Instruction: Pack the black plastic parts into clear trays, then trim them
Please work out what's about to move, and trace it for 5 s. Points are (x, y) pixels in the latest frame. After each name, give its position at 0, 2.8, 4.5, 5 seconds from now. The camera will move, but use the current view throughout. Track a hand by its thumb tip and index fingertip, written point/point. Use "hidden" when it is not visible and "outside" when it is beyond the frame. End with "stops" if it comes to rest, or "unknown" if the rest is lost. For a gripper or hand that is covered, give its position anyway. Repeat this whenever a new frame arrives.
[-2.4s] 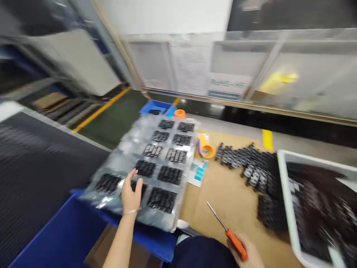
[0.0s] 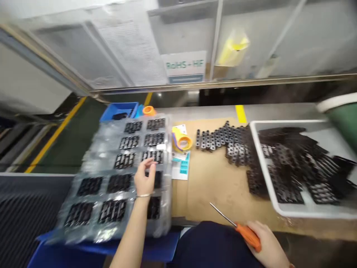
orange-handled screwdriver: (239, 228) (277, 244) hidden (235, 227)
black plastic part: hidden hidden (102, 148) (109, 144)
left hand: (155, 164)/(154, 160) (249, 175)/(244, 174) (115, 150)/(112, 141) (178, 141)/(176, 137)
right hand: (246, 236)/(243, 237) (290, 259)/(284, 256) unknown

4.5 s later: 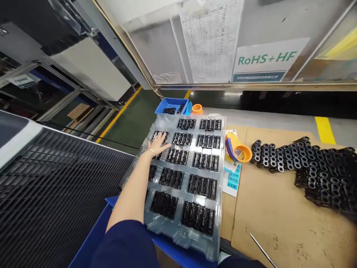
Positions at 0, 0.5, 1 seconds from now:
left hand: (170, 142)/(167, 133) (247, 150)/(241, 144) (305, 180)/(296, 174)

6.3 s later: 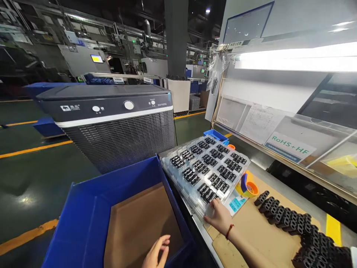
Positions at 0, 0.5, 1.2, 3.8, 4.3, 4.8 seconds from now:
clear tray of black parts: (204, 167) (203, 169) (205, 163) (119, 218) (135, 219) (146, 213)
left hand: (166, 245)/(169, 237) (161, 246)/(165, 238) (188, 178)/(193, 180) (128, 222)/(129, 225) (148, 224)/(152, 224) (163, 214)/(166, 216)
right hand: (204, 211)/(209, 207) (206, 207)/(211, 204) (211, 195)/(217, 190) unknown

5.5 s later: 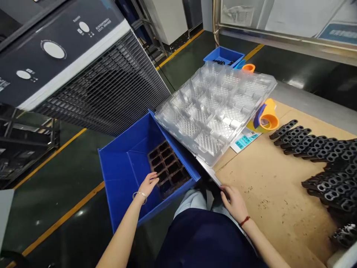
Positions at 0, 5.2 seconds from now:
left hand: (157, 173)/(157, 173) (152, 201)/(156, 188)

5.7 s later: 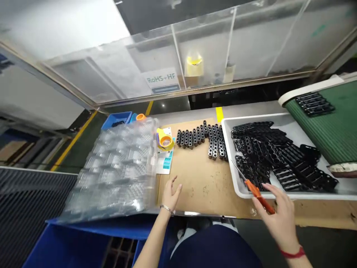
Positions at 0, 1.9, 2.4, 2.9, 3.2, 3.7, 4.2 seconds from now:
orange-handled screwdriver: (250, 185) (226, 212) (208, 210) (205, 217) (207, 211) (225, 220) (215, 210)
black plastic part: hidden (179, 173) (177, 182) (138, 189) (136, 190) stops
black plastic part: hidden (194, 167) (194, 167) (194, 167) (194, 167) (194, 163) (186, 170)
left hand: (177, 185)/(175, 177) (181, 161)/(179, 160) (177, 170)/(178, 171) (138, 191)/(140, 183) (146, 197)/(141, 183) (198, 159)/(196, 154) (186, 165)/(186, 166)
right hand: (252, 200)/(258, 188) (228, 217)/(233, 222) (212, 217)/(222, 229) (201, 223)/(210, 228) (203, 219)/(211, 223) (225, 226)/(229, 236) (218, 217)/(227, 230)

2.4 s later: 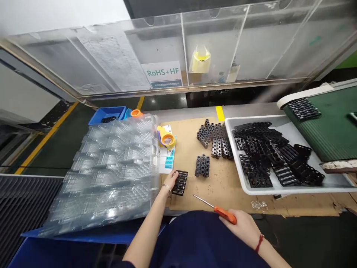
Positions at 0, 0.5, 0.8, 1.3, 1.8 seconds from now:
orange-handled screwdriver: (216, 209) (216, 216) (218, 211) (233, 217) (223, 208)
black plastic part: (180, 182) (141, 193) (138, 194) stops
black plastic part: (198, 166) (198, 166) (198, 166) (197, 162) (189, 170)
left hand: (180, 170)/(181, 171) (144, 195)/(144, 186) (151, 201)/(143, 186) (201, 158)/(198, 153) (189, 164)/(189, 166)
right hand: (222, 215)/(232, 226) (215, 223)/(221, 227) (216, 219)/(222, 221) (234, 223)/(238, 232) (226, 215)/(237, 227)

